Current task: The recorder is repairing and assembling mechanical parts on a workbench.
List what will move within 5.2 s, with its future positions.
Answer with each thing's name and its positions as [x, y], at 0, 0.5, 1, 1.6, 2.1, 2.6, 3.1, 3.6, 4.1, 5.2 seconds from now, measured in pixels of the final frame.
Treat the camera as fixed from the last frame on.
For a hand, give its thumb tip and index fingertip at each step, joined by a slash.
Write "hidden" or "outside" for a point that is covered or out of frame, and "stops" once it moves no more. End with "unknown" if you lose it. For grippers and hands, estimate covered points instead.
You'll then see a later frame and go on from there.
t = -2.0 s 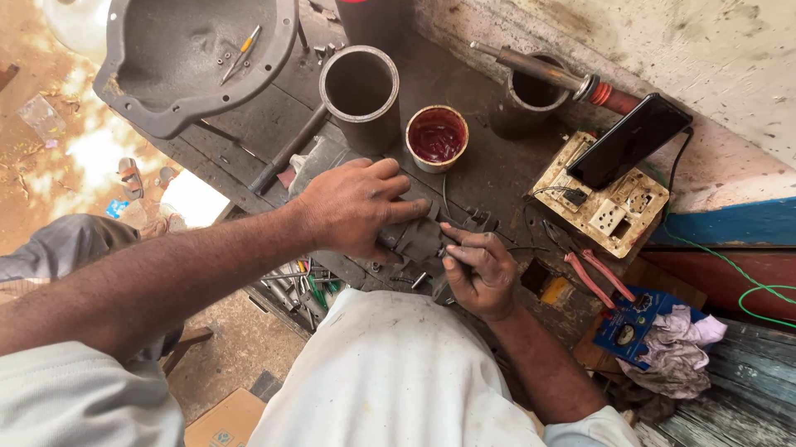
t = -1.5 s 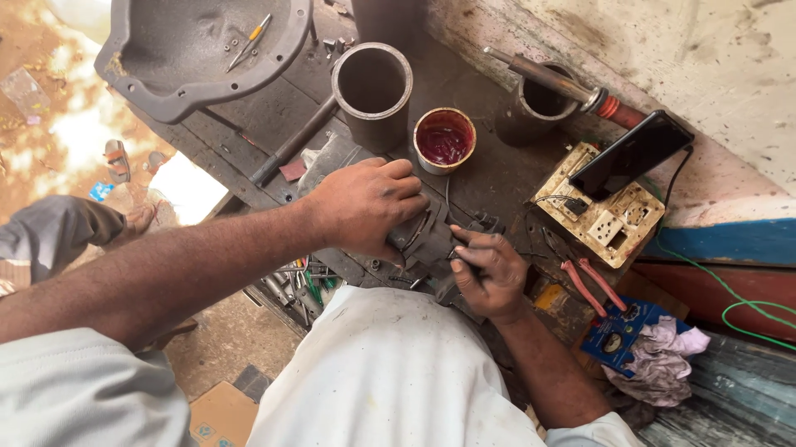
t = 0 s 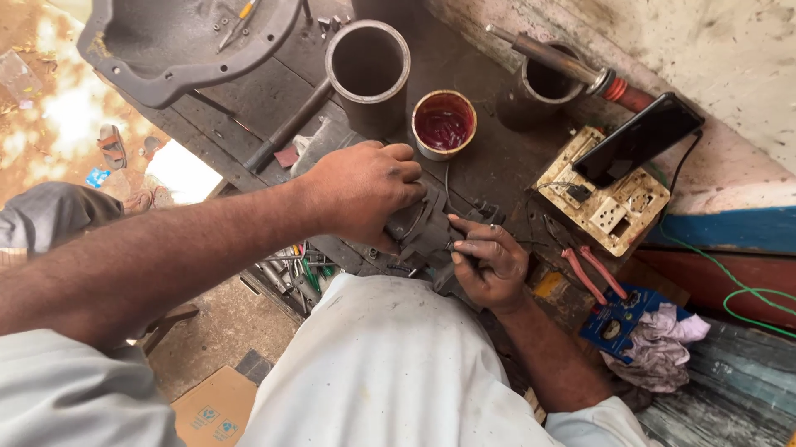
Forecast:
grey metal starter motor: [413, 220] [417, 222] [415, 225] [406, 229] [411, 213] [400, 205] [414, 201] stops
long T-handle socket wrench: hidden hidden hidden hidden [510, 348] [510, 348] [510, 387] [684, 417] [594, 343] [575, 330]
left hand: [388, 254]/[408, 197] [388, 257]/[414, 199] [391, 264]/[419, 196] [398, 262]/[434, 200] [389, 240]/[429, 185] [385, 230]/[424, 169] [388, 226]/[440, 165] [390, 222]/[433, 163] [394, 221]/[435, 167] [393, 230]/[437, 169]
right hand: [455, 251]/[460, 246] [452, 252]/[459, 249] [452, 247]/[462, 243] [456, 239]/[467, 235] [509, 251]/[516, 227] [474, 263]/[488, 238] [455, 269]/[451, 244] outside [686, 316]/[698, 314] [660, 313]/[660, 292]

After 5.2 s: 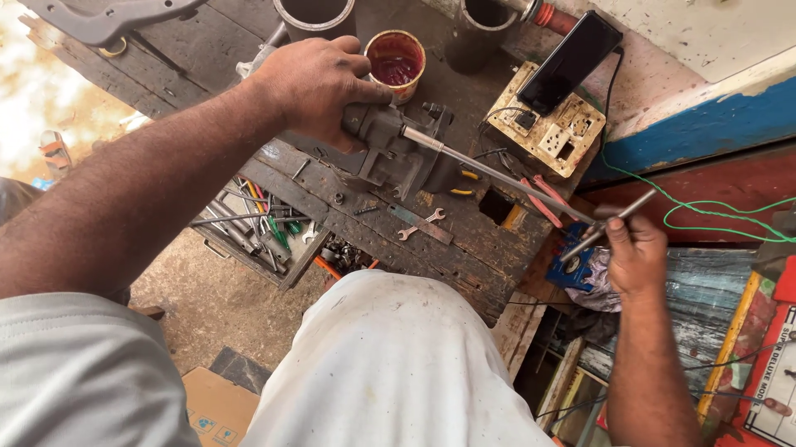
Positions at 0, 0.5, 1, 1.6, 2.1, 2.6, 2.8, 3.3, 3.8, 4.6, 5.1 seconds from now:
long T-handle socket wrench: [510, 181] [526, 183] [519, 181] [527, 182] [548, 176] [529, 181] [530, 178] [544, 180] [524, 186] [542, 181] [541, 181]
left hand: [354, 158]/[389, 94] [351, 155]/[383, 102] [347, 164]/[379, 110] stops
right hand: [609, 225]/[608, 209] [576, 232]/[605, 204] [588, 231]/[573, 236] [592, 231]/[585, 224] [588, 238]/[599, 222] [601, 244]/[636, 193] [603, 238]/[610, 218] [594, 229]/[570, 216] [582, 238]/[574, 239] [591, 240]/[595, 225] [590, 234]/[594, 219]

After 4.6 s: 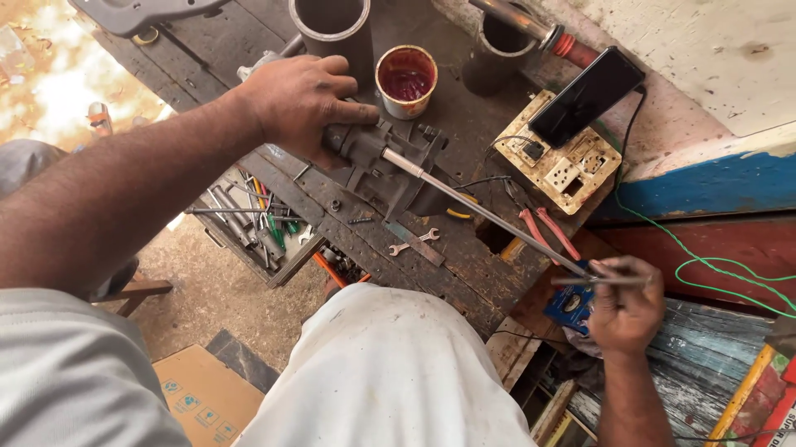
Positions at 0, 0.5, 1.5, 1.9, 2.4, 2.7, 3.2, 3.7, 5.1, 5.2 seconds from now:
long T-handle socket wrench: [490, 216] [491, 216] [491, 210] [493, 208] [489, 207] [489, 208] [521, 229] [471, 209] [406, 123] [406, 123]
right hand: [588, 285]/[595, 270] [590, 279]/[595, 263] [589, 283]/[599, 257] [607, 253]/[608, 220] [600, 262]/[581, 279] [594, 275]/[576, 279] [604, 297]/[595, 292] [504, 261]/[493, 262] [388, 161]/[402, 144] [390, 160]/[396, 151]

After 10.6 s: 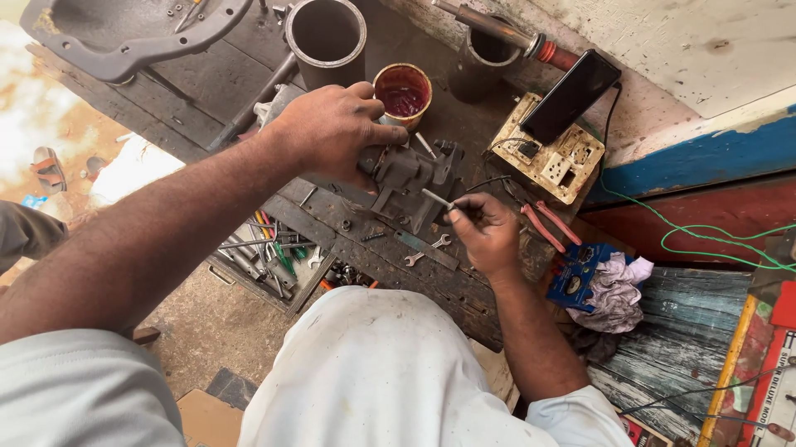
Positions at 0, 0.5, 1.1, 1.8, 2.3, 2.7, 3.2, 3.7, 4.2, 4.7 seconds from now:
grey metal starter motor: [383, 163] [383, 166] [385, 166] [385, 170] [385, 172] [384, 177] [370, 178] [358, 174] [354, 165] [358, 165]
steel bolt: [439, 200] [417, 195] [412, 197] hidden hidden hidden hidden hidden hidden hidden
left hand: [368, 198]/[402, 135] [368, 200]/[403, 136] [368, 202]/[403, 134] [372, 201]/[400, 135] [362, 204]/[406, 126] [360, 205]/[391, 144] [367, 198]/[431, 109] [356, 206]/[433, 104] [321, 196]/[340, 122] [331, 184]/[351, 139]
right hand: [454, 213]/[456, 208] [424, 202]/[431, 197] [413, 203]/[419, 200] [417, 205]/[432, 200] [387, 197]/[414, 152] [387, 203]/[410, 153] [379, 213]/[405, 143] [367, 202]/[389, 155] [365, 191]/[378, 135] [360, 193]/[377, 136]

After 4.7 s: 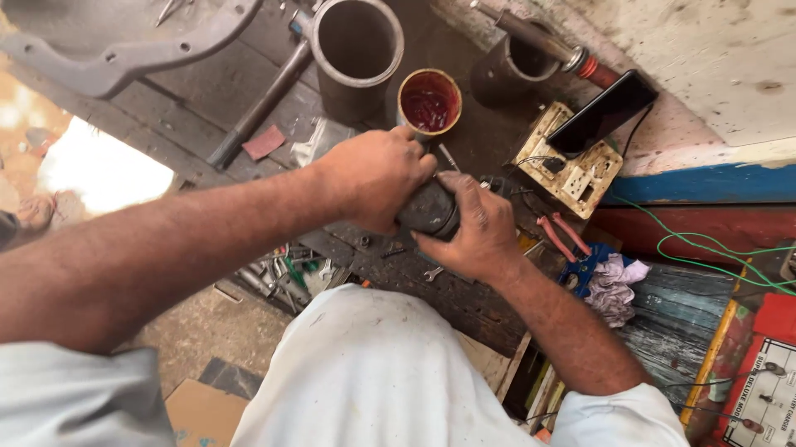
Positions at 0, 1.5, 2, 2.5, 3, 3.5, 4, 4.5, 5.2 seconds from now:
grey metal starter motor: [417, 205] [432, 208] [431, 205] [428, 199] [429, 202] [429, 200] [437, 215] [432, 216] [424, 215]
left hand: [387, 225]/[409, 177] [396, 223]/[457, 184] [393, 219]/[464, 186] [404, 218]/[471, 182] [403, 219]/[470, 183] [399, 218]/[463, 173] [404, 218]/[468, 176] [410, 222]/[471, 189] [407, 221]/[466, 190]
right hand: [417, 232]/[442, 178] [452, 227]/[447, 223] [456, 220]/[446, 224] [463, 222]/[456, 223] [461, 222]/[455, 224] [468, 213]/[459, 217] [474, 223]/[493, 219] [486, 179]/[471, 138] [487, 129]/[448, 122]

